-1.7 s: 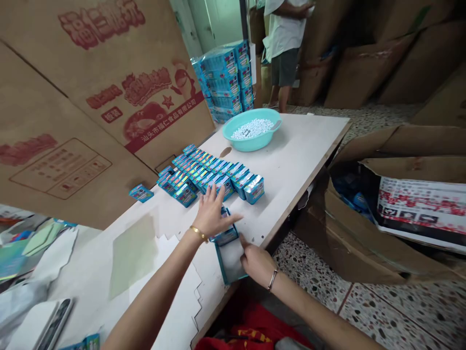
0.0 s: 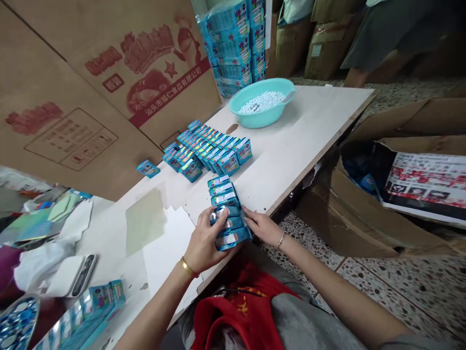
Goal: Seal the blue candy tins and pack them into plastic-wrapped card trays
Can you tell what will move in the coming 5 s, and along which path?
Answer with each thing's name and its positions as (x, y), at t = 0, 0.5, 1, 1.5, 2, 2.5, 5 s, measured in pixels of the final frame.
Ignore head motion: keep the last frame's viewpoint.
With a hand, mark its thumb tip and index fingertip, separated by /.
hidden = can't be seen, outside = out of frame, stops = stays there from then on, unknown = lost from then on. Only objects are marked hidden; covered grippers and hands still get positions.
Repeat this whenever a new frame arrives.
blue card tray with white interior: (229, 218) (228, 214) (200, 222) (200, 222) (200, 222) (200, 222) (168, 332)
bunch of blue candy tins: (222, 192) (222, 192) (222, 192) (222, 192) (222, 192) (222, 192) (185, 278)
bunch of blue candy tins: (232, 228) (236, 225) (200, 234) (200, 234) (200, 234) (200, 234) outside
clear plastic sleeve: (145, 220) (145, 220) (142, 221) (142, 223) (129, 244) (153, 257) (194, 244)
left hand: (234, 243)/(232, 209) (246, 246)/(239, 206) (155, 225)/(152, 227) (146, 226)/(146, 232) (136, 226)/(137, 242) (159, 223)/(158, 242) (153, 327)/(158, 297)
right hand: (245, 218)/(240, 207) (242, 218)/(235, 211) (219, 221)/(219, 217) (218, 224)/(222, 218) (142, 259)/(156, 252) (157, 250)/(174, 252) (193, 255)/(188, 254)

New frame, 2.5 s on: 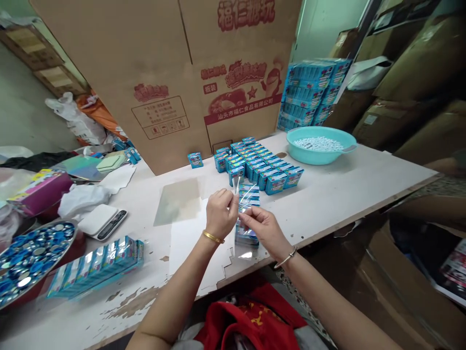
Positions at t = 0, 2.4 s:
blue card tray with white interior: (248, 218) (194, 296)
bunch of blue candy tins: (250, 196) (204, 261)
bunch of blue candy tins: (246, 231) (186, 328)
clear plastic sleeve: (244, 214) (233, 231)
left hand: (239, 193)/(233, 208) (189, 282)/(190, 263)
right hand: (239, 212)/(244, 222) (224, 242)/(218, 240)

